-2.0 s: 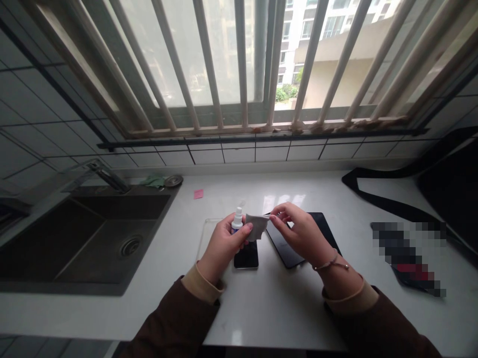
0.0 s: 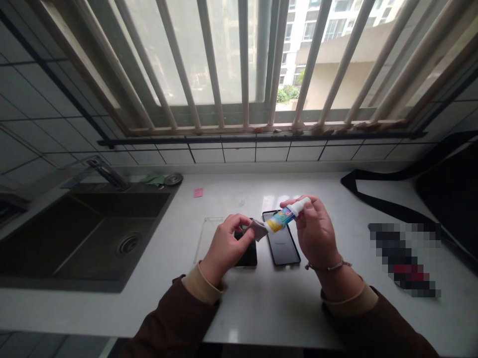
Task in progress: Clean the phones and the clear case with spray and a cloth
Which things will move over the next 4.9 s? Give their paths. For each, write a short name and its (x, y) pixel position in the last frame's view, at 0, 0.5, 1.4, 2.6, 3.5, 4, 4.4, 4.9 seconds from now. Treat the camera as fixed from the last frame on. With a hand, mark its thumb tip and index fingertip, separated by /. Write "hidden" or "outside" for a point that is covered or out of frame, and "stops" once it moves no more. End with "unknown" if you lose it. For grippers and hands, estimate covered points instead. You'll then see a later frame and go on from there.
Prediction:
gray cleaning cloth: (258, 230) (253, 226) (258, 236) (249, 224) stops
small spray bottle: (286, 216) (281, 222) (281, 224) (286, 228) (282, 229) (270, 231) stops
left hand: (255, 230)/(253, 230) (251, 220)/(248, 222) (259, 228)/(266, 230) (240, 214)/(247, 215) (245, 218)/(251, 213) (236, 211)/(253, 211) (232, 208)/(255, 209) (230, 207)/(256, 209)
right hand: (306, 202)/(295, 203) (262, 226)/(265, 218) (265, 223)/(266, 230) (280, 206)/(276, 213) (279, 220)/(264, 209) (260, 232)/(254, 214) (261, 229)/(257, 213) (262, 229)/(258, 214)

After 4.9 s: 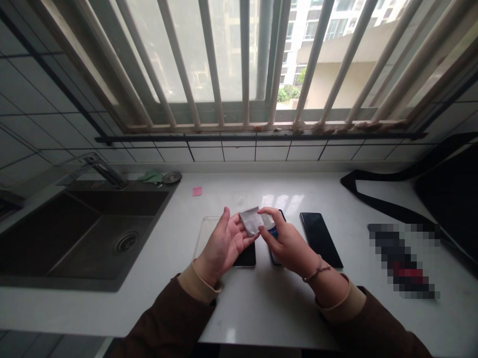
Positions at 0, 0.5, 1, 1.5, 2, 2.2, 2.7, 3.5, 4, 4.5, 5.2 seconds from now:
gray cleaning cloth: (250, 221) (245, 216) (244, 223) (244, 226) (245, 227) (245, 227) (250, 225) (272, 212) (257, 226) (261, 222) (271, 212)
small spray bottle: (271, 229) (272, 228) (283, 207) (261, 186) stops
clear phone case: (208, 237) (208, 237) (208, 237) (208, 237) (208, 237) (208, 237) (208, 237) (212, 228) (249, 234) (240, 234) (247, 232)
left hand: (230, 206)/(256, 208) (227, 204)/(245, 204) (241, 214)/(245, 216) (246, 221)/(248, 219) (238, 213)/(245, 217) (240, 213)/(244, 219) (243, 214)/(252, 217) (201, 211)/(199, 213) (240, 214)/(242, 220) (234, 210)/(248, 210) (234, 212)/(241, 202)
right hand: (262, 229)/(258, 214) (263, 228)/(260, 214) (277, 198)/(282, 209) (255, 187)/(256, 188) (263, 180)/(272, 171) (272, 190)/(274, 183) (259, 216)/(252, 219) (278, 204)/(278, 206) (266, 216)/(260, 218) (269, 210)/(261, 213) (274, 206)/(276, 207)

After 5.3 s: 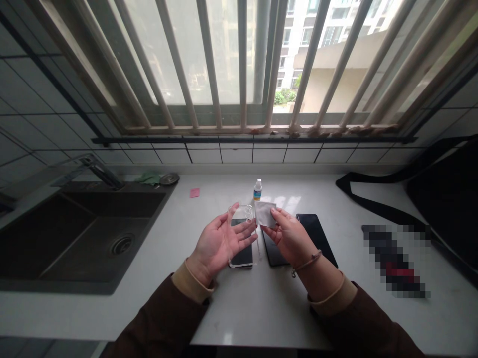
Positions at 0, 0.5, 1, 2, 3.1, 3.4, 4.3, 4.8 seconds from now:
gray cleaning cloth: (265, 214) (259, 218) (244, 218) (233, 236) (243, 218) (231, 236) (264, 209) (250, 226)
clear phone case: (243, 235) (243, 240) (252, 251) (237, 238) (243, 245) (237, 239) (251, 243) (252, 242)
left hand: (231, 213)/(240, 205) (234, 210)/(247, 207) (240, 218)/(260, 214) (222, 212)/(240, 206) (232, 212)/(255, 215) (224, 212)/(246, 215) (241, 216)/(252, 216) (242, 218)/(254, 216)
right hand: (269, 208)/(269, 208) (264, 211)/(262, 211) (254, 228)/(243, 219) (240, 248)/(224, 247) (252, 232)/(239, 221) (243, 246)/(227, 243) (268, 215)/(262, 208) (256, 230)/(245, 226)

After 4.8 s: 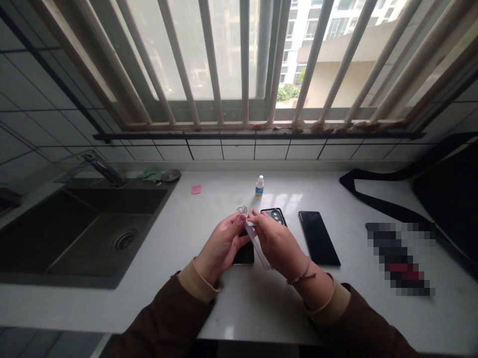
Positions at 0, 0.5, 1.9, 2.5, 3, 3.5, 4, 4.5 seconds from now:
gray cleaning cloth: (251, 223) (246, 222) (251, 217) (254, 227) (251, 236) (270, 211) (253, 218) (259, 215)
clear phone case: (254, 239) (235, 219) (256, 235) (252, 235) (232, 223) (253, 268) (257, 264) (243, 250)
left hand: (244, 214)/(255, 213) (222, 204)/(224, 201) (259, 231)/(252, 206) (241, 219)/(244, 204) (215, 201)/(226, 200) (250, 234)/(270, 232) (254, 228)/(266, 231) (243, 217)/(258, 222)
right hand: (257, 227)/(246, 223) (255, 227)/(249, 228) (260, 225)/(249, 215) (261, 231)/(250, 227) (259, 236)/(249, 236) (279, 206)/(271, 209) (263, 225)/(251, 215) (266, 212)/(259, 213)

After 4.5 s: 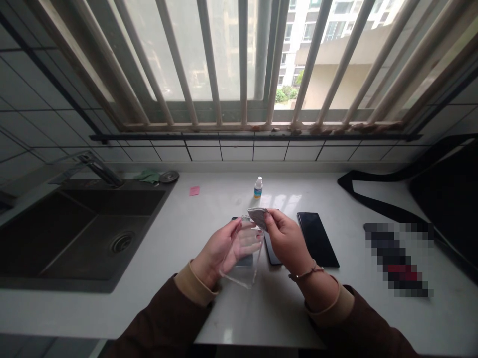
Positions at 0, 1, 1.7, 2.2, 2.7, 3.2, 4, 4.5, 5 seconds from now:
gray cleaning cloth: (258, 217) (232, 241) (254, 230) (256, 230) (257, 222) (261, 216) (255, 219) (257, 220) (249, 231)
clear phone case: (242, 253) (210, 221) (237, 229) (250, 245) (241, 232) (232, 216) (222, 208) (225, 208) (231, 214)
left hand: (242, 219)/(257, 224) (201, 210)/(206, 207) (225, 208)/(227, 210) (235, 212)/(242, 213) (225, 207)/(236, 205) (213, 202)/(216, 200) (209, 205)/(201, 203) (229, 213)/(206, 203) (247, 225)/(217, 206)
right hand: (265, 214)/(258, 215) (246, 246)/(232, 242) (256, 217)/(252, 223) (251, 221)/(251, 231) (263, 213)/(257, 214) (267, 209)/(261, 209) (263, 214)/(254, 214) (264, 212)/(257, 214) (255, 223)/(246, 224)

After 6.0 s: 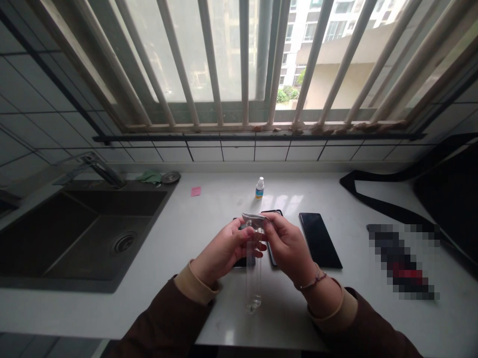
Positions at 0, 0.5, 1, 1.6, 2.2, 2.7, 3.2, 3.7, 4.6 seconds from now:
gray cleaning cloth: (254, 221) (246, 225) (243, 227) (251, 226) (258, 226) (259, 212) (244, 225) (232, 259) (238, 243)
clear phone case: (254, 266) (252, 268) (245, 244) (232, 224) (233, 223) (247, 249) (244, 242) (231, 229) (236, 233)
left hand: (254, 228)/(261, 223) (258, 228)/(261, 230) (232, 213)/(236, 212) (211, 206)/(214, 207) (217, 206)/(233, 199) (250, 221)/(264, 218) (240, 214)/(258, 216) (220, 205)/(238, 210) (231, 210)/(247, 212)
right hand: (263, 224)/(255, 220) (262, 232)/(249, 221) (258, 237)/(241, 231) (258, 227)/(249, 221) (263, 216)/(258, 219) (268, 219)/(259, 208) (253, 237)/(238, 221) (243, 262)/(226, 258) (249, 250)/(230, 246)

